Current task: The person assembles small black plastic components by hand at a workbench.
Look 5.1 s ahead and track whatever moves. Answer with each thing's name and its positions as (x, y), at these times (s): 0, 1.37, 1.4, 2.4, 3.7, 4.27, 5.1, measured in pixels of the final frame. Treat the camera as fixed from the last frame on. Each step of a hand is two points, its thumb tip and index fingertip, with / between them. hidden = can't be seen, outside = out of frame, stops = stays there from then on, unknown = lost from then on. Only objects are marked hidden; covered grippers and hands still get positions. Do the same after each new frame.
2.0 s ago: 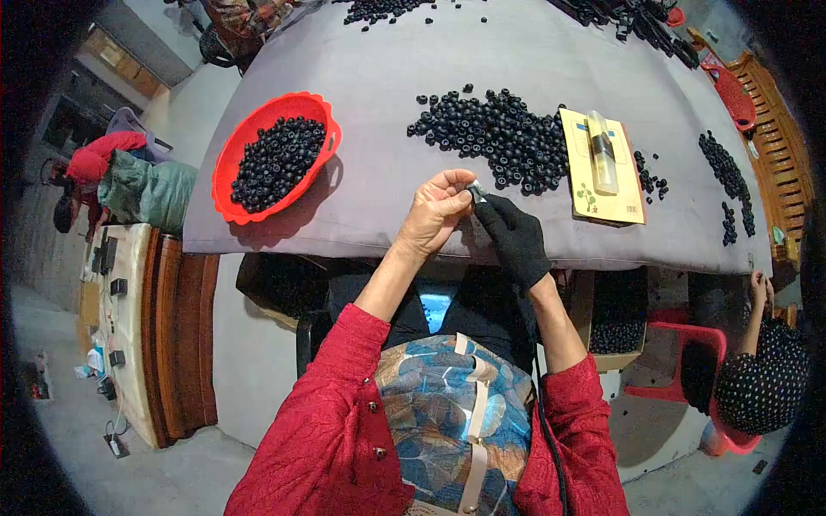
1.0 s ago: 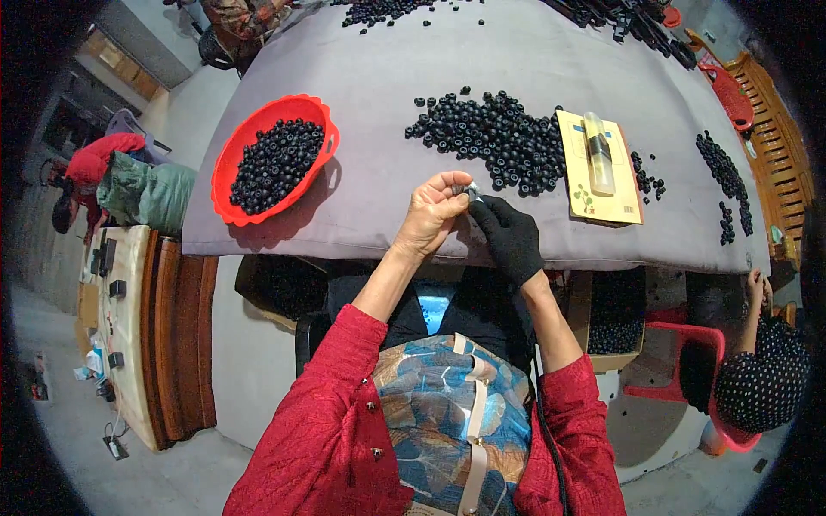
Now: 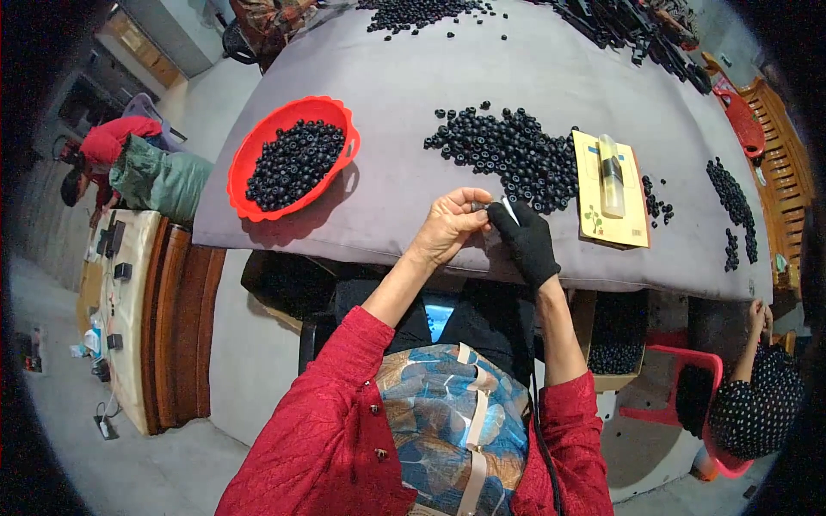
small metal trimming blade: (508, 209) (538, 207) (538, 208) (518, 215) (490, 215) stops
black plastic ring: hidden (427, 143) (428, 141) (499, 214) (487, 208) stops
left hand: (485, 213)/(487, 196) (425, 149)/(426, 141) (426, 147)/(428, 138) (490, 217)/(496, 203) (479, 210)/(481, 195) stops
right hand: (495, 211)/(495, 215) (522, 206)/(519, 217) (522, 206)/(519, 218) (499, 228)/(500, 210) (491, 228)/(491, 218) stops

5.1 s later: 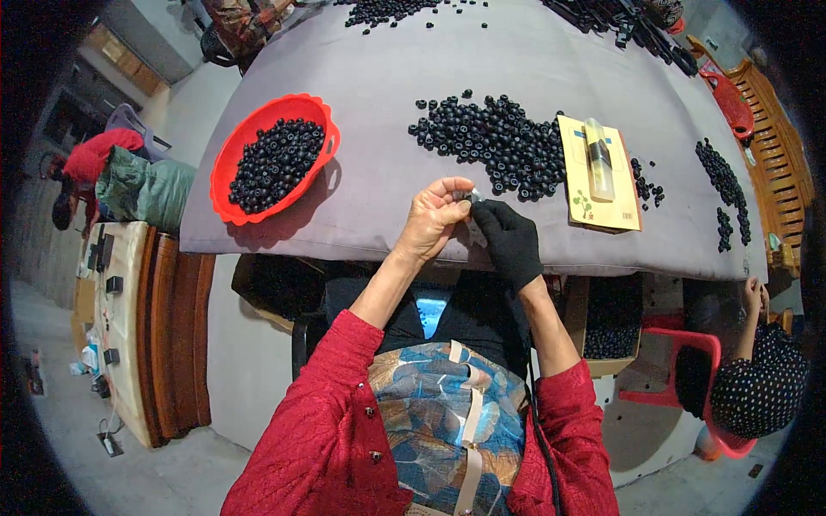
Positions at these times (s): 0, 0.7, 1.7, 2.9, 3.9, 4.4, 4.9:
small metal trimming blade: (479, 199) (496, 197) (506, 203) (506, 204) (508, 205) (495, 199) (483, 214)
left hand: (469, 203)/(470, 184) (474, 203)/(475, 186) (342, 126)/(337, 120) (477, 202)/(488, 193) (474, 205)/(476, 193) (467, 199)/(469, 188) (463, 198)/(465, 186)
right hand: (477, 220)/(476, 207) (480, 204)/(476, 200) (488, 209)/(491, 206) (487, 211)/(490, 203) (487, 210)/(495, 204) (489, 209)/(492, 200) (474, 220)/(479, 207)

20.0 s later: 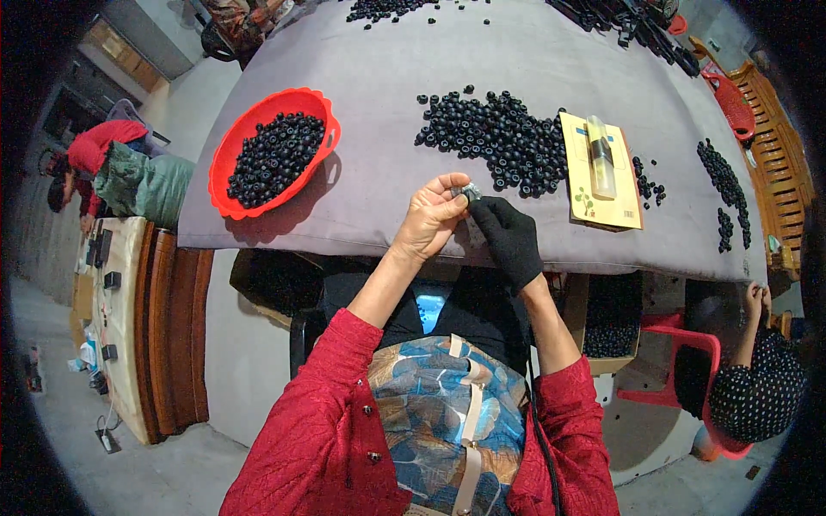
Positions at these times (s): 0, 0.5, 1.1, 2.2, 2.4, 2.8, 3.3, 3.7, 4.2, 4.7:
small metal trimming blade: (475, 199) (485, 208) (501, 205) (497, 208) (498, 208) (497, 212) (495, 212) (495, 211) (495, 210) (506, 202)
left hand: (464, 198)/(466, 178) (464, 197)/(464, 178) (464, 199)/(464, 188) (468, 200)/(465, 195) stops
right hand: (476, 215)/(472, 205) (475, 214)/(477, 208) (485, 207)/(488, 202) (481, 214)/(486, 196) (479, 215)/(486, 195) (479, 217)/(485, 197) (477, 220)/(482, 197) (479, 217)/(483, 197) (479, 215)/(484, 198) (491, 204)/(493, 191)

